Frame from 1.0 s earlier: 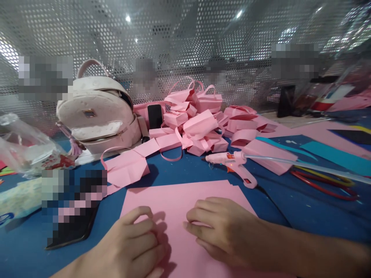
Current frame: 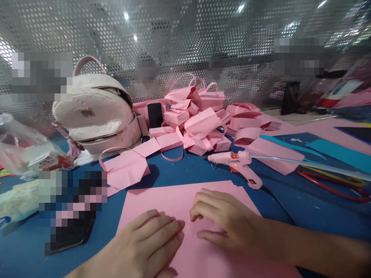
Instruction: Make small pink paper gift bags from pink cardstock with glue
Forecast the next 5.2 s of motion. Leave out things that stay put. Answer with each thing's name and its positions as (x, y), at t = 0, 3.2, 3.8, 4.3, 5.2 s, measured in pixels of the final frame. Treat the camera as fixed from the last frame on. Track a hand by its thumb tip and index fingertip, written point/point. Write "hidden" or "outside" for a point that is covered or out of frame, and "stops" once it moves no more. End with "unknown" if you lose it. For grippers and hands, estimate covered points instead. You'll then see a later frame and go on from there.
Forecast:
small pink paper gift bag: (127, 170) hidden (143, 186) (146, 188) (133, 173)
short folded pink paper strip: (190, 226) (188, 236) stops
long pink paper strip: (85, 205) hidden hidden hidden (90, 220)
right hand: (195, 235)/(195, 225) (199, 232)/(207, 244) (199, 232)/(206, 244) (200, 237)/(207, 246) (200, 237)/(208, 248)

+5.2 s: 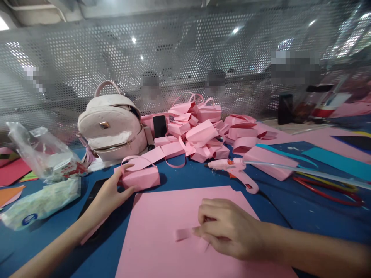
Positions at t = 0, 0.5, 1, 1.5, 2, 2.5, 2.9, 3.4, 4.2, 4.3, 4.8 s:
short folded pink paper strip: (190, 233) (190, 233) (192, 232) (195, 232) (193, 224) (191, 227) (193, 228) (196, 223) (191, 229) (190, 229) (187, 228)
long pink paper strip: (105, 218) (108, 214) (111, 210) stops
left hand: (137, 184)/(133, 165) (133, 180)/(128, 158) (180, 258)/(187, 245) (175, 249)/(185, 242) (171, 249)/(184, 242) (176, 252)/(187, 240) (189, 277)/(193, 235) (189, 270)/(193, 235) (190, 274)/(192, 234) (188, 269)/(191, 234) (175, 244)/(174, 238)
right hand: (200, 231)/(208, 243) (200, 231)/(207, 241) (199, 228)/(205, 237) (197, 228)/(207, 233) (194, 221)/(204, 224) (192, 223)/(204, 229) (194, 224)/(198, 226) (210, 216)/(200, 220) (210, 237)/(192, 238) (209, 233)/(191, 236) (204, 228)/(193, 234)

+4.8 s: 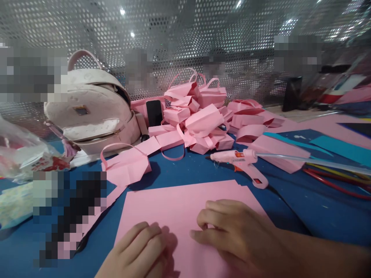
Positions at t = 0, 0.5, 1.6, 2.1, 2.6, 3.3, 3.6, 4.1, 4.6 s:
pink hot glue gun: (240, 158) (240, 158) (242, 161) (229, 197) (234, 214) (232, 219) (221, 204) (220, 201) (227, 214)
short folded pink paper strip: (189, 235) (200, 240) (200, 245) (187, 231) (188, 230) (187, 225) stops
left hand: (175, 262)/(173, 250) outside/(192, 254) outside/(190, 276) (165, 270)/(182, 248) (165, 269)/(182, 236) (174, 263)/(189, 220) (171, 261)/(184, 243) (169, 255)/(185, 233) (166, 250)/(184, 227)
right hand: (209, 236)/(196, 243) (206, 254)/(200, 235) (239, 170)/(237, 172) (233, 213)/(222, 201) (240, 231)/(223, 210) (239, 238)/(219, 216) (229, 222)/(214, 202) (225, 219)/(205, 200) (229, 234)/(205, 210)

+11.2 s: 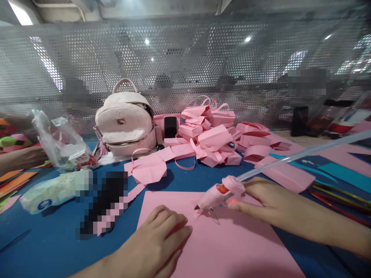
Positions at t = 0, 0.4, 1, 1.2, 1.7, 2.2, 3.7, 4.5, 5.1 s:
pink hot glue gun: (224, 192) (230, 171) (221, 166) (220, 166) (219, 169) (220, 173) stops
left hand: (179, 244)/(196, 235) (177, 245)/(193, 235) (177, 244)/(194, 234) (177, 245)/(193, 234) (178, 249)/(194, 236) (180, 252)/(197, 241) (183, 243)/(195, 231) stops
right hand: (224, 199)/(214, 201) (227, 180)/(240, 196) (217, 174)/(237, 187) (217, 173)/(235, 186) (216, 176)/(223, 184) (247, 195)/(249, 198) (198, 204)/(205, 213) (197, 207)/(203, 213) (198, 207)/(201, 211)

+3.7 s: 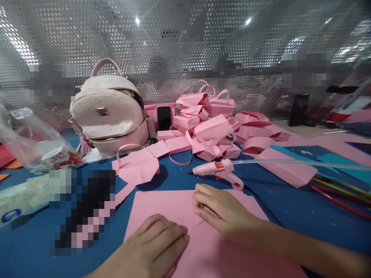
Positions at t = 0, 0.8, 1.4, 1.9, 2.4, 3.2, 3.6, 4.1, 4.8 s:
short folded pink paper strip: (198, 219) (196, 219) (196, 218) (197, 221) (196, 222) (195, 224) (195, 225) (195, 225) (190, 237)
left hand: (177, 254)/(191, 237) (177, 255)/(192, 239) (179, 254)/(192, 238) (180, 254)/(193, 238) (178, 255)/(193, 237) (179, 255)/(193, 239) (180, 255)/(193, 239) (179, 257)/(192, 239) (177, 266)/(182, 262)
right hand: (194, 206)/(203, 215) (194, 209)/(199, 215) (195, 209)/(198, 213) (204, 207)/(199, 220) (202, 209)/(200, 223) (203, 212)/(199, 226) (204, 213)/(196, 225) (215, 226)/(195, 229) (204, 228)/(197, 226)

